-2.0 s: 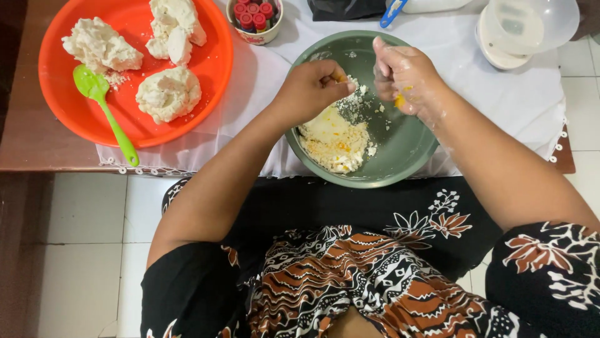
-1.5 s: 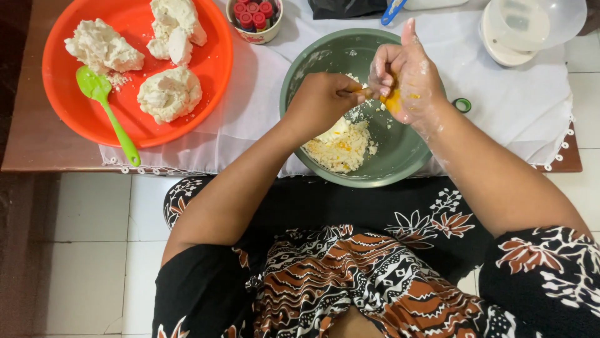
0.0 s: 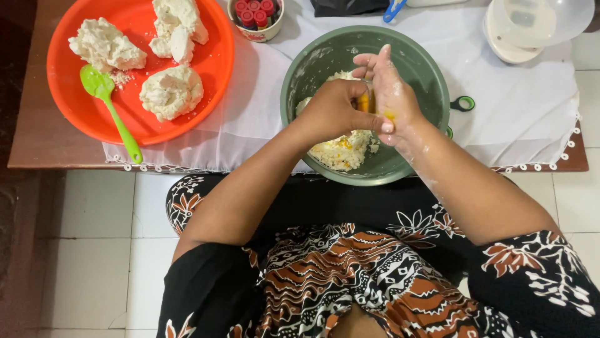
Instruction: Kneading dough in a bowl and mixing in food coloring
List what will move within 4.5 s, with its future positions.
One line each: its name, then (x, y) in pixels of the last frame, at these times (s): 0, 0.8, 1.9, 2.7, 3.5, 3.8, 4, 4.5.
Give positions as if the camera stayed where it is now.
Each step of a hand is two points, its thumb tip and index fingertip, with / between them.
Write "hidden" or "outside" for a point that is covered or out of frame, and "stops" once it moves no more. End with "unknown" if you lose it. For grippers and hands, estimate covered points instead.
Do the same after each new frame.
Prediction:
yellow-tinted crumbly dough: (339, 146) (339, 146) (330, 131) (326, 138) (335, 126) (327, 130) (338, 116) (328, 135)
left hand: (383, 131)/(359, 120) (345, 105)/(345, 86) (290, 89)/(290, 72) (294, 86)/(291, 70) (295, 88)/(295, 71) (292, 87)/(289, 70) stops
right hand: (393, 50)/(358, 59) (439, 5)/(379, 20) (321, 98)/(317, 100) (304, 109)/(314, 119) (338, 99)/(338, 80) (315, 112)/(306, 112) (306, 128)/(304, 123) (310, 91)/(313, 112)

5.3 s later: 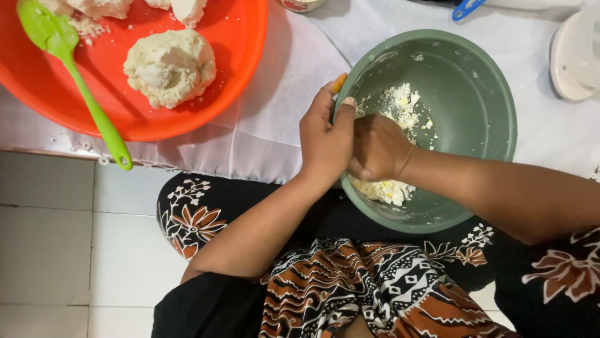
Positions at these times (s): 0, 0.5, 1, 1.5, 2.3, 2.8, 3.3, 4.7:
green plastic mixing bowl: (425, 131) (429, 134) (433, 137) (433, 140) (436, 142) (430, 145) stops
yellow-tinted crumbly dough: (386, 183) (387, 156) (386, 175) (391, 168) (391, 182) (381, 170) (383, 179) (403, 165)
left hand: (351, 106)/(347, 77) (349, 104)/(345, 87) (358, 113)/(349, 90) (351, 111)/(350, 87) (364, 122)/(351, 94) (351, 108)/(353, 86) (359, 108)/(357, 86) (349, 111)/(350, 91)
right hand: (343, 160)/(363, 157) (378, 128)/(372, 109) (348, 123)/(361, 134) (370, 127)/(376, 115) (352, 133)/(366, 130) (381, 153)/(360, 126) (352, 126)/(344, 123) (382, 151)/(394, 119)

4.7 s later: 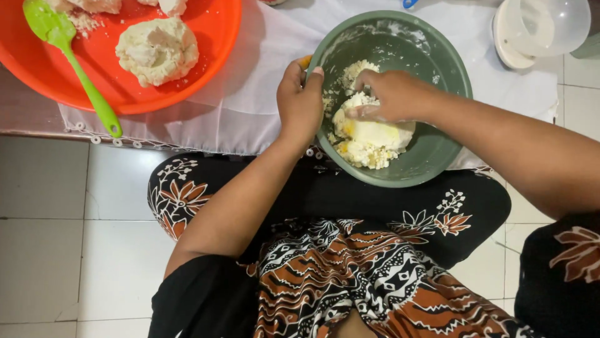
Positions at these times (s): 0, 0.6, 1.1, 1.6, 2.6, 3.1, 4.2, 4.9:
green plastic mixing bowl: (389, 99) (389, 100) (390, 102) (393, 101) (391, 104) (403, 112) (404, 70) (390, 55)
yellow-tinted crumbly dough: (374, 130) (375, 117) (359, 128) (362, 147) (370, 103) (369, 151) (356, 113) (356, 128)
left hand: (317, 74)/(318, 60) (326, 66)/(326, 53) (318, 77)/(315, 66) (327, 76)/(326, 67) (327, 78)/(323, 68) (328, 97)/(332, 65) (323, 62)/(317, 44) (325, 50)/(318, 42)
right hand: (354, 117)/(362, 90) (326, 138)/(330, 128) (353, 98)/(357, 91) (317, 109)/(321, 110) (328, 146)/(339, 138) (328, 126)/(343, 124) (350, 112)/(354, 86) (316, 91)/(333, 92)

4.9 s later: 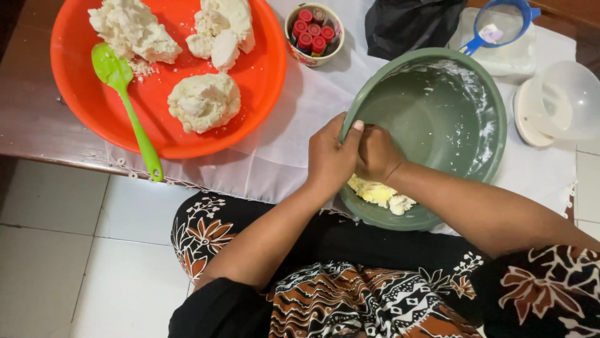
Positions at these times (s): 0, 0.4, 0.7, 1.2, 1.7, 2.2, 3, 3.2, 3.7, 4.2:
green plastic mixing bowl: (421, 139) (416, 149) (423, 154) (420, 155) (424, 169) (428, 166) (424, 167) (425, 165) (428, 166) (426, 174)
yellow-tinted crumbly dough: (378, 191) (379, 188) (375, 200) (379, 202) (384, 192) (384, 208) (372, 200) (391, 189) (385, 194) (378, 213)
left hand: (361, 127)/(353, 115) (354, 123)/(351, 113) (359, 126)/(356, 116) (366, 126)/(363, 115) (364, 137)/(357, 114) (370, 139)/(363, 119) (364, 133)/(359, 111) (366, 136)/(360, 113) (362, 157)/(352, 129) (367, 145)/(361, 123)
right hand: (343, 152)/(358, 153) (358, 140)/(371, 147) (373, 191)/(370, 184) (344, 167)/(364, 171) (378, 153)/(377, 141) (361, 145)/(361, 156) (369, 203)/(375, 193) (352, 186)/(362, 179) (366, 155)/(373, 151) (361, 178)/(361, 159)

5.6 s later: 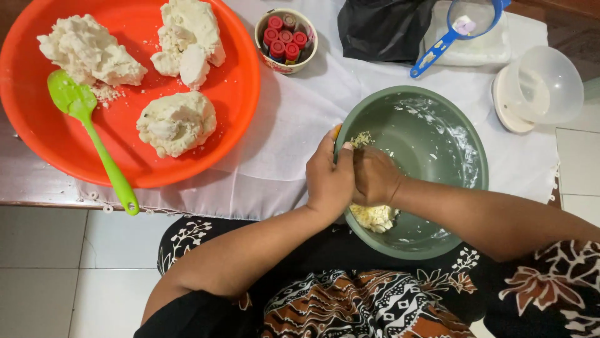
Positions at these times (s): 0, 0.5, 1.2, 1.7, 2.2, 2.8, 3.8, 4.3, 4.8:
green plastic mixing bowl: (411, 172) (413, 172) (415, 168) (415, 173) (415, 169) (435, 181) (435, 158) (432, 163) (406, 148)
yellow-tinted crumbly dough: (372, 212) (380, 195) (377, 208) (381, 200) (375, 218) (379, 198) (384, 168) (378, 183) (360, 191)
left hand: (348, 145)/(342, 123) (345, 153)/(338, 131) (354, 155)/(345, 130) (346, 149)/(339, 125) (356, 155)/(346, 129) (357, 168)/(360, 126) (366, 163)/(347, 139) (366, 137)/(368, 116) (348, 132)/(348, 114)
right hand: (338, 187)/(359, 182) (370, 166)/(380, 163) (339, 163)/(346, 168) (364, 170)/(370, 162) (350, 194)/(352, 170) (352, 157)/(363, 152) (392, 138)/(403, 131) (387, 160)/(375, 150) (331, 153)/(340, 146)

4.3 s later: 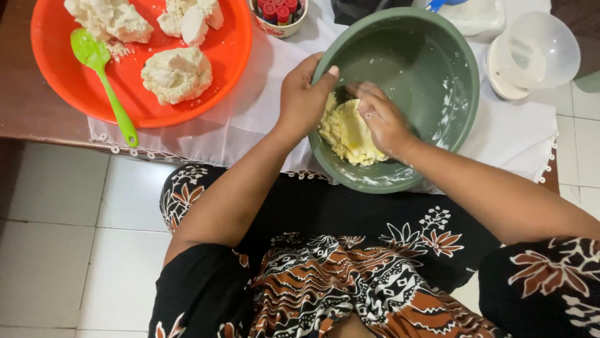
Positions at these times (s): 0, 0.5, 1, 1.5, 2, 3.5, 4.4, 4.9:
green plastic mixing bowl: (394, 100) (373, 90) (370, 114) (372, 116) (372, 121) (372, 117) (380, 127) (375, 125)
yellow-tinted crumbly dough: (352, 131) (341, 146) (337, 142) (337, 164) (344, 148) hidden (348, 147) (340, 166)
left hand: (333, 75)/(335, 57) (320, 76)/(322, 62) (312, 79)/(314, 68) (319, 80)/(320, 73) (311, 76)/(318, 82) (309, 81)/(311, 77) (317, 93)/(316, 83) (320, 91)/(318, 82)
right hand: (360, 108)/(350, 99) (315, 109)/(324, 105) (325, 112)/(331, 101) (306, 113)/(310, 103) (326, 88)/(342, 101) (318, 150)/(335, 153) (338, 114)/(332, 109) (316, 121)/(316, 123)

